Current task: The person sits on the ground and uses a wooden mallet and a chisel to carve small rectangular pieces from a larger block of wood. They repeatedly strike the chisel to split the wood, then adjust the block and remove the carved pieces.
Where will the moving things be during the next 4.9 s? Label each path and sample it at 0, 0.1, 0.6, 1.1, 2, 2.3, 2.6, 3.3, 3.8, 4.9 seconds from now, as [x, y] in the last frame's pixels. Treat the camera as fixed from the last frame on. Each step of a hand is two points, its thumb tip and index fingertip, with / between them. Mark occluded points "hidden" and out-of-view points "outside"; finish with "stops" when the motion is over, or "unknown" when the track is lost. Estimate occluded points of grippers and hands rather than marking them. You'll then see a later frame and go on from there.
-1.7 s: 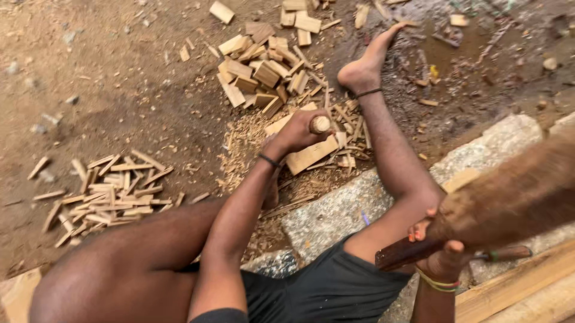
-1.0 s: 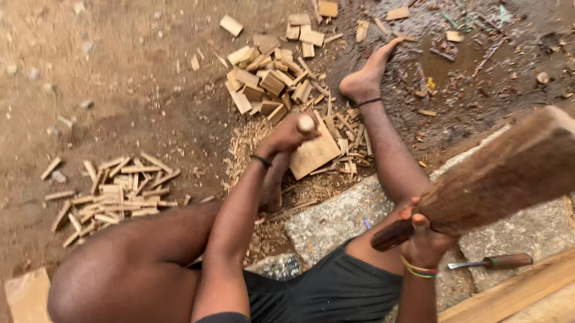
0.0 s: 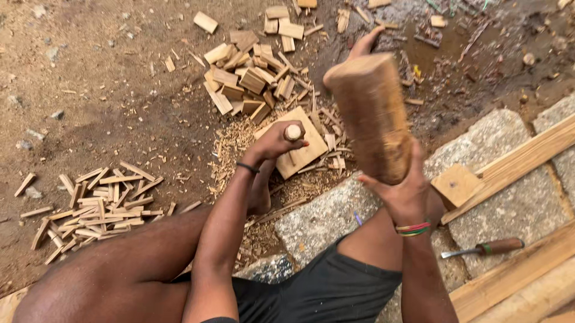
wooden mallet: [377, 130] [394, 130] [403, 129] [402, 129] [364, 121] [327, 131] [335, 130] [382, 140] [389, 128] [326, 186]
wide chisel with wooden handle: [291, 135] [289, 130] [298, 133] [302, 134] [296, 123] [292, 128] [287, 133] [291, 122] [288, 125] [279, 103]
left hand: [307, 144]/[298, 138] [307, 140]/[297, 136] [314, 140]/[306, 134] [317, 142]/[310, 133] [308, 135]/[303, 126] [304, 140]/[305, 124] [302, 146]/[300, 136] [308, 132]/[297, 125] [306, 133]/[296, 128] [303, 107]/[292, 104]
right hand: [356, 177]/[412, 132] [364, 179]/[424, 137] [369, 183]/[430, 143] [365, 182]/[425, 143] [344, 178]/[400, 130] [330, 183]/[366, 131] [333, 183]/[377, 133] [360, 186]/[409, 148] [363, 183]/[419, 140] [333, 222]/[351, 188]

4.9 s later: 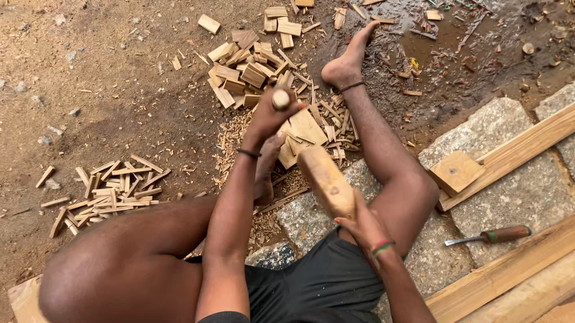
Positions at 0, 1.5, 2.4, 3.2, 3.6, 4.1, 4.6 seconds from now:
wooden mallet: [330, 187] [298, 174] stops
wide chisel with wooden handle: [280, 103] [146, 101] [147, 132] [139, 137] [136, 139] [119, 117] [119, 113]
bunch of thin wood strips: [289, 139] [295, 139] [292, 128] [294, 116] [298, 108] [200, 118] hidden
left hand: [303, 107]/[292, 104] [184, 110]/[179, 105] [178, 144]/[179, 134] [172, 148]/[171, 138] [168, 151]/[167, 139] [157, 122]/[150, 111] [160, 122]/[150, 105]
right hand: [335, 219]/[353, 186] [295, 152]/[297, 134] [293, 143]/[300, 133] [292, 128]/[302, 125] [296, 123]/[300, 122] [205, 129]/[214, 127] [290, 116]/[296, 115]

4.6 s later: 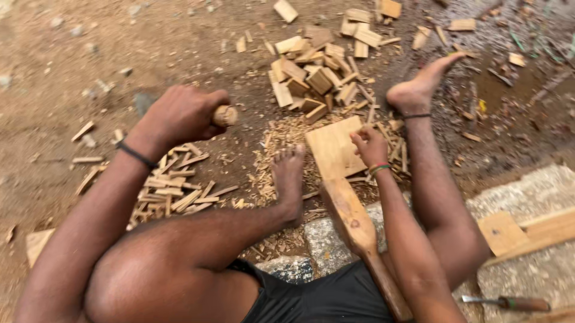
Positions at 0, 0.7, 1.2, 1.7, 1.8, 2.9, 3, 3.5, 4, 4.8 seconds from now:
wooden mallet: [356, 226] [356, 226] [356, 226] [356, 226] [356, 226] [356, 226] [356, 226] [386, 241] [508, 274] outside
wide chisel with wooden handle: [189, 110] [195, 116] [201, 129] [220, 130] [213, 126] [218, 100] [217, 99] [356, 83] [362, 131] [362, 147]
thin pale wood strip: [351, 163] [351, 164] [358, 99] [510, 86] stops
small rectangular wood block: hidden hidden hidden [295, 77] [312, 99] [343, 148] [347, 149] [359, 167] hidden hidden
left hand: [227, 127]/[221, 106] [231, 130]/[226, 118] [237, 142]/[233, 131] [248, 147]/[246, 132] [246, 144]/[247, 128] [252, 120]/[248, 102] [251, 118]/[247, 102] [376, 110]/[377, 84] [388, 139]/[377, 128] [382, 158]/[373, 148]
right hand: [349, 135]/[354, 133] [354, 165]/[352, 164] [355, 100]/[361, 91] [302, 99]/[303, 90] [310, 108]/[313, 99] [339, 152]/[338, 143] [341, 153]/[341, 144] [347, 260]/[372, 216] [428, 258]/[427, 231] [470, 256]/[505, 250]

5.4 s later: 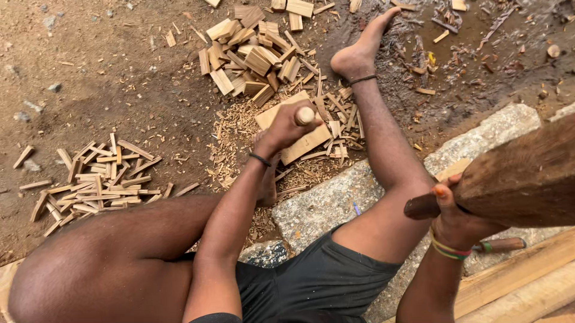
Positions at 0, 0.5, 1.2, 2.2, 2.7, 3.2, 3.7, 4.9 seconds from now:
wooden mallet: [512, 184] [338, 120] [444, 113] [443, 96] [353, 115] [419, 117] [346, 116] [394, 125]
wide chisel with wooden handle: [302, 118] [293, 123] [284, 118] [296, 118] [291, 122] [291, 119] [299, 118] [297, 117]
left hand: [322, 123]/[310, 120] [315, 129]/[308, 119] [306, 123]/[296, 119] [314, 125]/[306, 118] [309, 128]/[301, 125] [311, 127]/[301, 123] [311, 129]/[303, 122] [315, 129]/[307, 121]
right hand: [390, 12]/[389, 17] [359, 148]/[392, 101] [391, 160]/[460, 133] [375, 155]/[438, 130] [350, 162]/[398, 121] [371, 162]/[440, 131] [357, 163]/[392, 120] [368, 178]/[430, 135]

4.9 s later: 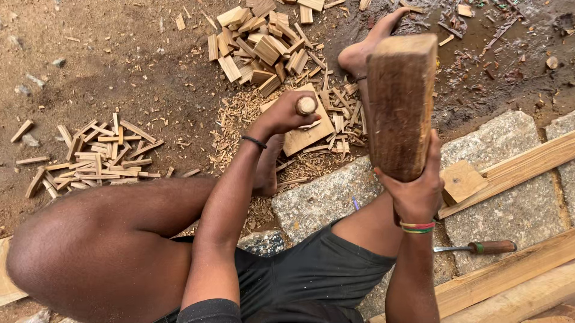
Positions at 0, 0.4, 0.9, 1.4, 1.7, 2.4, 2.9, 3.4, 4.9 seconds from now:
wooden mallet: [401, 118] [335, 122] [324, 116] [339, 108] [318, 112] [313, 115] [347, 172] [330, 177] [325, 180]
wide chisel with wooden handle: [304, 108] [300, 109] [296, 111] [292, 113] [290, 108] [284, 94] [279, 82] [271, 22] [158, 98]
bunch of thin wood strips: hidden hidden hidden hidden hidden hidden [315, 124] [315, 124] [306, 110]
left hand: [321, 120]/[313, 113] [313, 125]/[313, 108] [304, 129]/[305, 107] [307, 123]/[308, 101] [307, 127]/[305, 102] [305, 130]/[303, 106] [302, 84]/[293, 82] [316, 37]/[306, 30] [193, 120]/[194, 110]
right hand: [372, 170]/[437, 130] [360, 167]/[385, 124] [349, 157]/[366, 110] [354, 160]/[387, 116] [347, 147]/[356, 112] [344, 156]/[350, 105] [362, 199]/[372, 165] [339, 200]/[346, 194] [313, 126]/[311, 112]

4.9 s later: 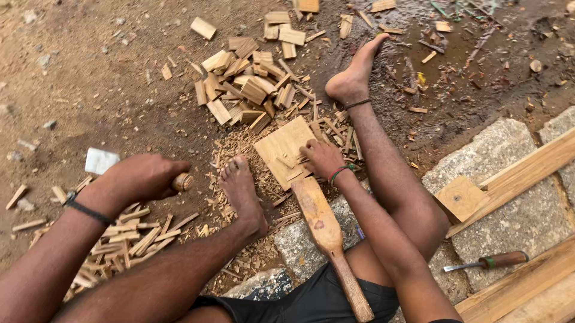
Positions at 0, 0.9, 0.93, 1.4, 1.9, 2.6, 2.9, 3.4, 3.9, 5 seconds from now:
wooden mallet: [322, 226] [322, 226] [322, 226] [322, 226] [322, 226] [322, 226] [322, 226] [322, 226] [322, 226] [391, 212]
wide chisel with wooden handle: [144, 172] [130, 173] [129, 174] [64, 152] [105, 167] [148, 165] [137, 152] [142, 148] [132, 139] [302, 134]
bunch of thin wood strips: [296, 163] [285, 167] [286, 164] [167, 180] hidden hidden hidden hidden hidden hidden
small rectangular wood block: hidden hidden hidden hidden hidden [266, 109] [274, 140] [286, 157] [290, 158] hidden
left hand: [182, 187]/[182, 177] [169, 187]/[178, 169] [168, 186]/[177, 168] [116, 152]/[110, 140] [150, 169]/[142, 160] [183, 170]/[176, 162] [184, 160]/[175, 155] [186, 157]/[177, 148] [181, 145]/[173, 138] [324, 141]/[315, 134]
right hand: [306, 166]/[303, 152] [289, 167]/[293, 161] [290, 167]/[294, 160] [180, 182]/[184, 161] [264, 127]/[262, 114] [263, 129]/[256, 123] [275, 142]/[277, 133] [293, 158]/[291, 151] [296, 160]/[294, 151] [389, 256]/[376, 229]

